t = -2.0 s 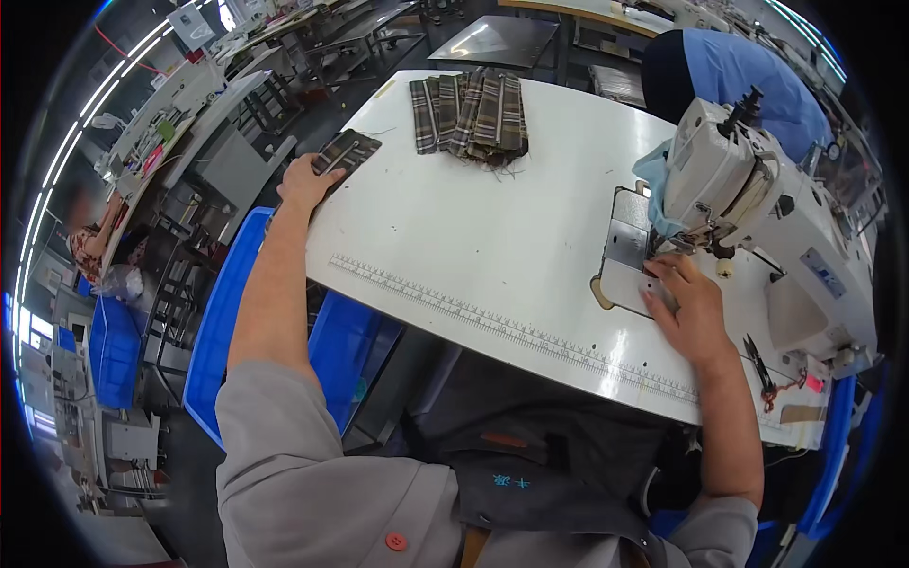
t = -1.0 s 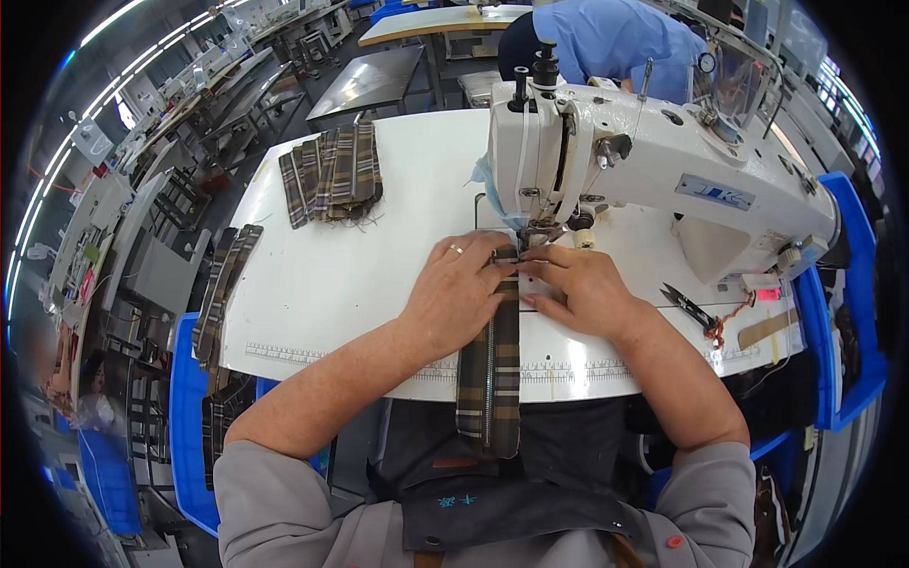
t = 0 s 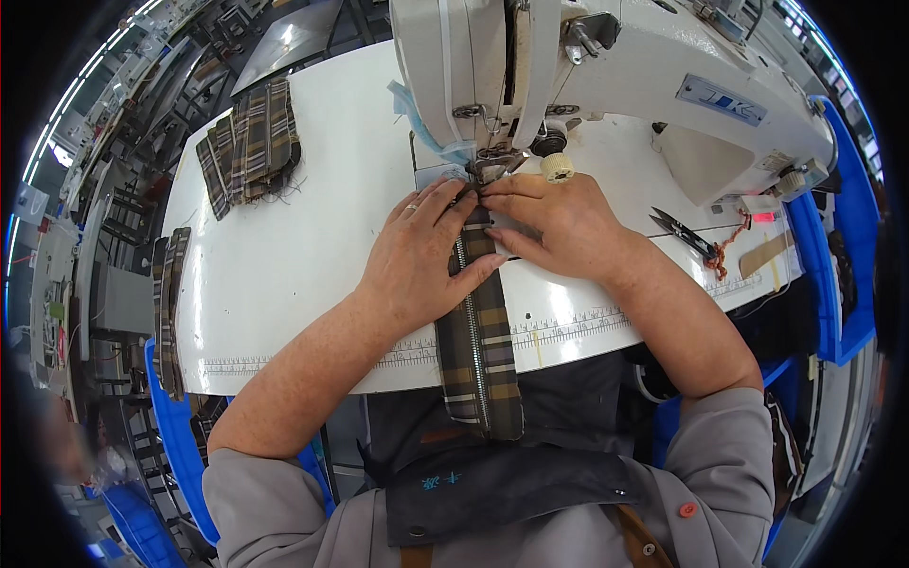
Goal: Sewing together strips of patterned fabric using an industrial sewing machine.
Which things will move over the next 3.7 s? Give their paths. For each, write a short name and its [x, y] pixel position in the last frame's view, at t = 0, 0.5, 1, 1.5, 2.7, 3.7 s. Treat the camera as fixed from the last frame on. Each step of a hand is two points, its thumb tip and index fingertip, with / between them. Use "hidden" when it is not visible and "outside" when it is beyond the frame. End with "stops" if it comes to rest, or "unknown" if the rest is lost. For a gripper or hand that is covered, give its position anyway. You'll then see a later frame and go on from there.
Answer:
brown plaid zipper strip: [474, 315] [475, 316] [477, 287] [462, 222] [424, 128] [427, 336]
left hand: [492, 261]/[468, 196] [493, 256]/[465, 189] [495, 291]/[474, 212] [491, 281]/[471, 214] [473, 229]/[447, 168] [427, 296]/[416, 269]

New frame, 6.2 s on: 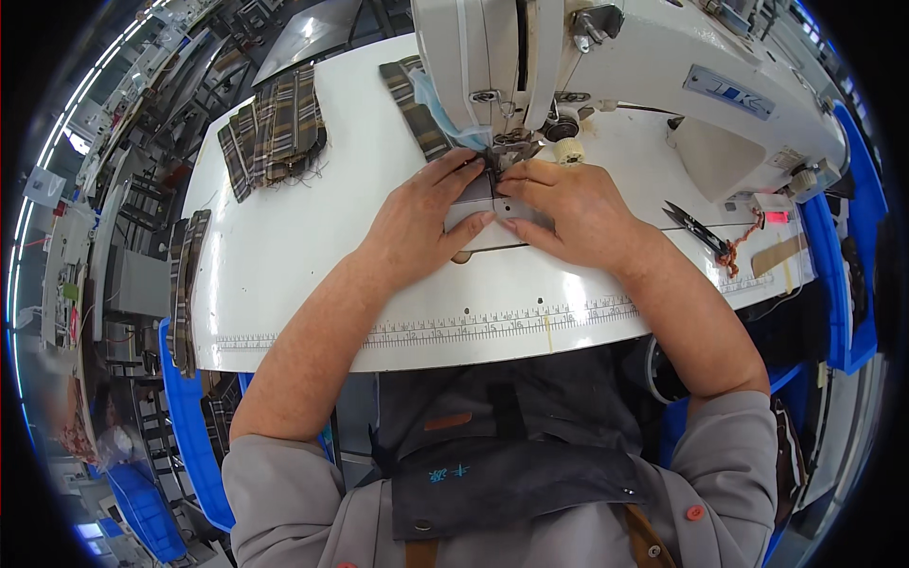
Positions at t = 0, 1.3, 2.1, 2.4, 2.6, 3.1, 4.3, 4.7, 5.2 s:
brown plaid zipper strip: [430, 116] [343, 190] [279, 128] [279, 128] [279, 128] [279, 128] hidden hidden hidden
brown plaid zipper strip: hidden hidden [183, 280] [186, 273] [187, 274] [183, 276] [472, 312] [485, 306] [489, 299]
left hand: [488, 220]/[476, 167] [278, 208]/[286, 197] [210, 231]/[195, 227] [205, 268]/[185, 267] [205, 264]/[186, 266] [202, 262]/[176, 264] [493, 241]/[480, 190] [500, 230]/[483, 181] [509, 250]/[486, 180]
right hand: [514, 226]/[511, 195] [521, 217]/[515, 194] [527, 214]/[513, 188] [527, 212]/[512, 186] [525, 211]/[511, 185] [524, 211]/[510, 186] [514, 228]/[508, 197] [515, 221]/[514, 188] [514, 229]/[512, 196]

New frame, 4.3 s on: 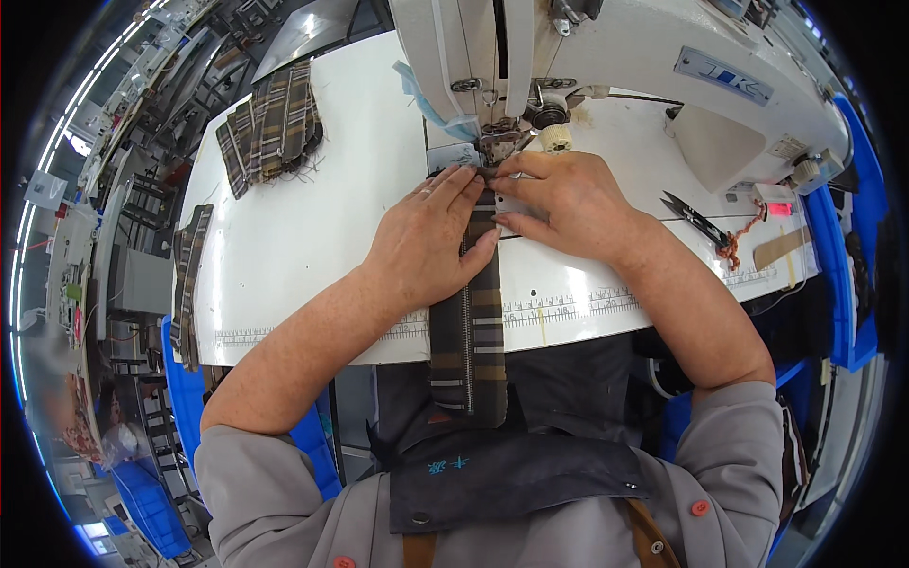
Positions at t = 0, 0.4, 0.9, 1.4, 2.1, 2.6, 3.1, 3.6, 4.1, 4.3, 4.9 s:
brown plaid zipper strip: [466, 305] [479, 299] [483, 292] [477, 239] [459, 149] [433, 115] [399, 133] [339, 297] [487, 303] [483, 296] [482, 292]
left hand: [486, 233]/[473, 182] [494, 222]/[476, 172] [503, 242]/[479, 172] [503, 254]/[476, 175] [497, 237]/[474, 178] [497, 220]/[468, 157] [441, 192]/[409, 150] [303, 291]/[311, 275] [496, 314]/[477, 182] [492, 308]/[472, 171] [493, 308]/[474, 173]

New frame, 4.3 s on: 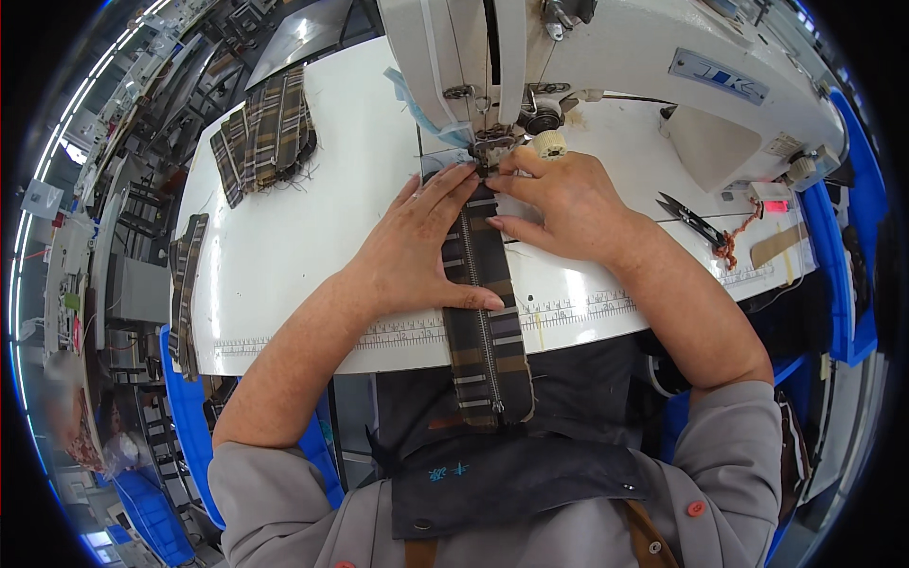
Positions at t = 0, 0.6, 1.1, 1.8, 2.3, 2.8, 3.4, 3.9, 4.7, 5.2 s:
brown plaid zipper strip: [480, 301] [480, 296] [469, 231] [440, 136] [413, 103] [416, 100] [379, 96] [279, 118] stops
brown plaid zipper strip: [186, 288] [186, 288] [186, 288] [186, 288] [186, 288] [186, 288] [186, 288] [186, 288] [215, 277] [479, 309]
left hand: [489, 312]/[467, 176] [490, 312]/[469, 178] [495, 293]/[465, 181] [479, 224]/[472, 180] [450, 174]/[466, 154] [440, 173]/[463, 152] [389, 147]/[394, 135] [233, 197]/[219, 185] [229, 238]/[200, 195] [479, 274]/[460, 213]
right hand: [499, 225]/[500, 188] [498, 232]/[499, 189] [499, 233]/[499, 189] [501, 226]/[501, 190] [508, 218]/[503, 187] [512, 213]/[501, 179] [513, 211]/[502, 180] [515, 211]/[503, 182] [513, 208]/[502, 180] [505, 226]/[499, 195]

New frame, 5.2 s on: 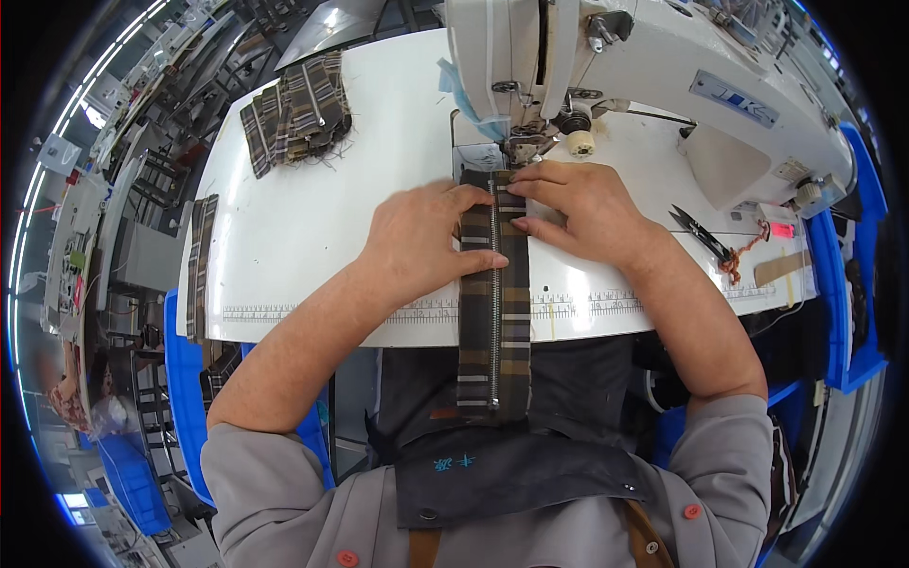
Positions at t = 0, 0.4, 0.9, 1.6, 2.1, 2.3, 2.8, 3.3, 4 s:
brown plaid zipper strip: [494, 295] [499, 295] [495, 290] [496, 235] [486, 173] [482, 156] [455, 109] [427, 129] [475, 297]
left hand: [496, 264]/[482, 206] [498, 256]/[494, 189] [503, 241]/[499, 173] [508, 255]/[491, 177] [509, 244]/[492, 178] [503, 234]/[496, 177] [506, 224]/[490, 161] [472, 200]/[449, 156] [461, 293]/[462, 237]

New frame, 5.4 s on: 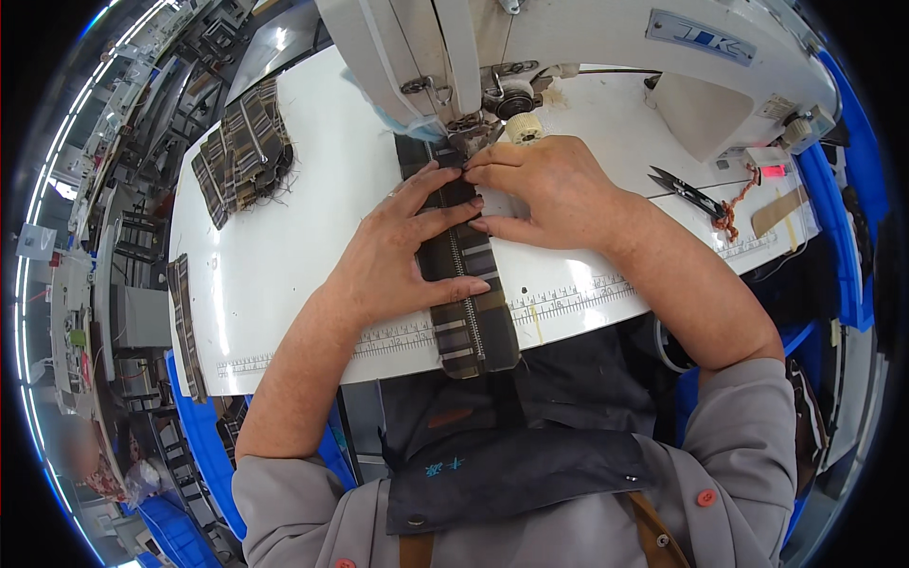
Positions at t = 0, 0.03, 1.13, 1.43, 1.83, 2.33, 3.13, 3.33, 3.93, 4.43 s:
brown plaid zipper strip: [457, 256] [457, 250] [412, 133] [380, 109] [374, 173] [296, 238] [246, 147] stops
brown plaid zipper strip: [183, 324] [183, 324] [183, 324] [183, 324] [183, 324] [183, 324] [183, 324] [183, 324] [206, 326] [421, 323]
left hand: [471, 292]/[473, 209] [471, 292]/[473, 210] [456, 225]/[448, 172] [450, 195]/[433, 140] [441, 306]/[427, 236] [257, 268]/[261, 250] [254, 185]/[235, 161] [212, 233]/[196, 221] [208, 301]/[196, 305] [428, 280]/[417, 225]
right hand: [485, 222]/[480, 180] [485, 222]/[480, 180] [487, 215]/[484, 181] [487, 212]/[484, 178] [490, 206]/[486, 176] [494, 200]/[483, 173] [496, 203]/[480, 174] [497, 203]/[481, 174] [498, 198]/[481, 170] [491, 203]/[480, 174]

